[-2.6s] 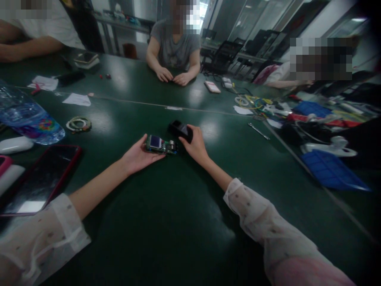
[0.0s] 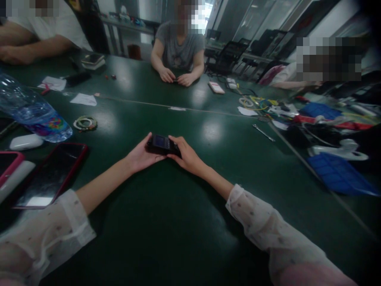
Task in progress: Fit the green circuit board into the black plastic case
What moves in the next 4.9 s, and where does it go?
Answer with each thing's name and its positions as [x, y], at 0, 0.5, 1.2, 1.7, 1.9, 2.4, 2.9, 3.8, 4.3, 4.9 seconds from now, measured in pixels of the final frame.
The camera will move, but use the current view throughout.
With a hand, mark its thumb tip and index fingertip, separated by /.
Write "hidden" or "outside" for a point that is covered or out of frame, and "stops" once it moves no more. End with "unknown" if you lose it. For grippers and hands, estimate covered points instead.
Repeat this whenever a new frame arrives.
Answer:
black plastic case: [164, 145] [164, 146] [164, 146] [164, 146] [166, 144] [167, 143] [171, 139] [191, 125] [187, 133] [187, 133]
right hand: [169, 156]/[168, 137] [169, 157]/[168, 137] [169, 157]/[169, 137] [169, 156]/[169, 137] [170, 156]/[170, 136] [171, 154]/[172, 135] [175, 151]/[178, 130] [191, 134]/[201, 119] [189, 139]/[194, 125] [190, 137]/[194, 125]

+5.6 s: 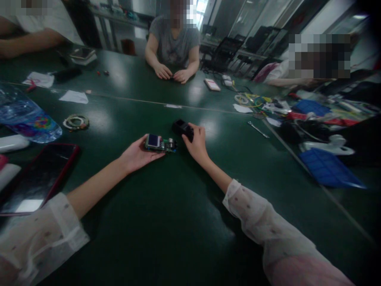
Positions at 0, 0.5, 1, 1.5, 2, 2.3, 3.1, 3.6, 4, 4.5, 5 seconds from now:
black plastic case: [183, 130] [182, 130] [182, 130] [182, 130] [183, 130] [187, 125] [168, 136] [158, 144] stops
right hand: [186, 136]/[189, 124] [185, 137]/[188, 125] [185, 137]/[187, 125] [185, 138]/[187, 125] [185, 138]/[187, 125] [189, 134]/[192, 121] [174, 148]/[176, 130] [166, 154]/[161, 136] stops

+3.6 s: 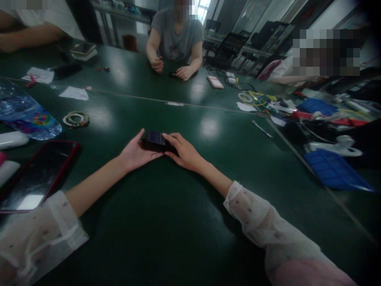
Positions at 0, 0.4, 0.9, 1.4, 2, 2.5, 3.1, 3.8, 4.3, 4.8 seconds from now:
black plastic case: [159, 142] [160, 142] [160, 142] [160, 142] [161, 141] [163, 139] [166, 136] [171, 132] [180, 125] [185, 121]
right hand: [167, 153]/[162, 134] [167, 154]/[163, 134] [168, 153]/[164, 134] [168, 152]/[165, 133] [168, 152]/[166, 133] [169, 151]/[168, 131] [172, 149]/[173, 128] [176, 146]/[180, 124] [182, 141]/[193, 120] [187, 132]/[194, 114]

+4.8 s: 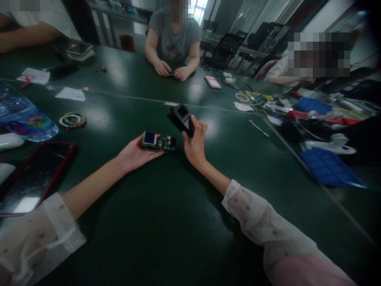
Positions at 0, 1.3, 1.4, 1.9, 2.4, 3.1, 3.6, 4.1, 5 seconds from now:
black plastic case: [182, 121] [175, 129] [175, 129] [175, 129] [175, 129] [175, 129] [176, 129] [176, 130] [169, 131]
right hand: [185, 132]/[192, 114] [180, 138]/[181, 124] [180, 138]/[181, 124] [180, 138]/[181, 124] [181, 138]/[181, 124] [180, 138]/[181, 124] [180, 139]/[181, 124] [180, 137]/[181, 124] [176, 144]/[180, 123]

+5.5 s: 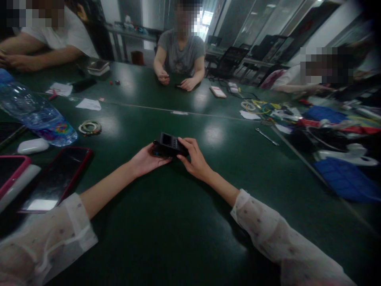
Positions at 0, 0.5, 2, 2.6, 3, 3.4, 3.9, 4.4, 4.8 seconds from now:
left hand: [157, 144]/[167, 142] [156, 138]/[169, 142] stops
right hand: [178, 156]/[178, 138] [174, 160]/[172, 142] [173, 162]/[174, 145] [173, 162]/[173, 142] stops

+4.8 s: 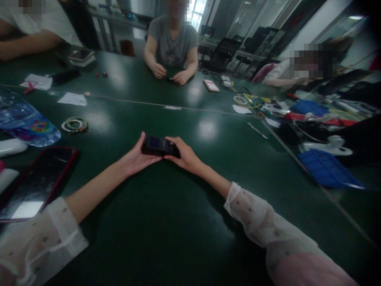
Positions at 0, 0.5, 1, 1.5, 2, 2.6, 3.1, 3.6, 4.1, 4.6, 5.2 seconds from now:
black plastic case: [161, 146] [161, 145] [165, 143] [180, 127] [180, 131] [179, 134] [178, 133] [179, 134] [179, 134] [179, 134] [182, 127]
right hand: [166, 157]/[165, 138] [167, 157]/[166, 137] [169, 154]/[170, 133] [182, 139]/[191, 122] [182, 138]/[188, 125] [180, 141]/[186, 126] [181, 141]/[185, 126] [181, 142]/[185, 128] [181, 143]/[185, 129] [181, 143]/[185, 129] [182, 138]/[192, 123]

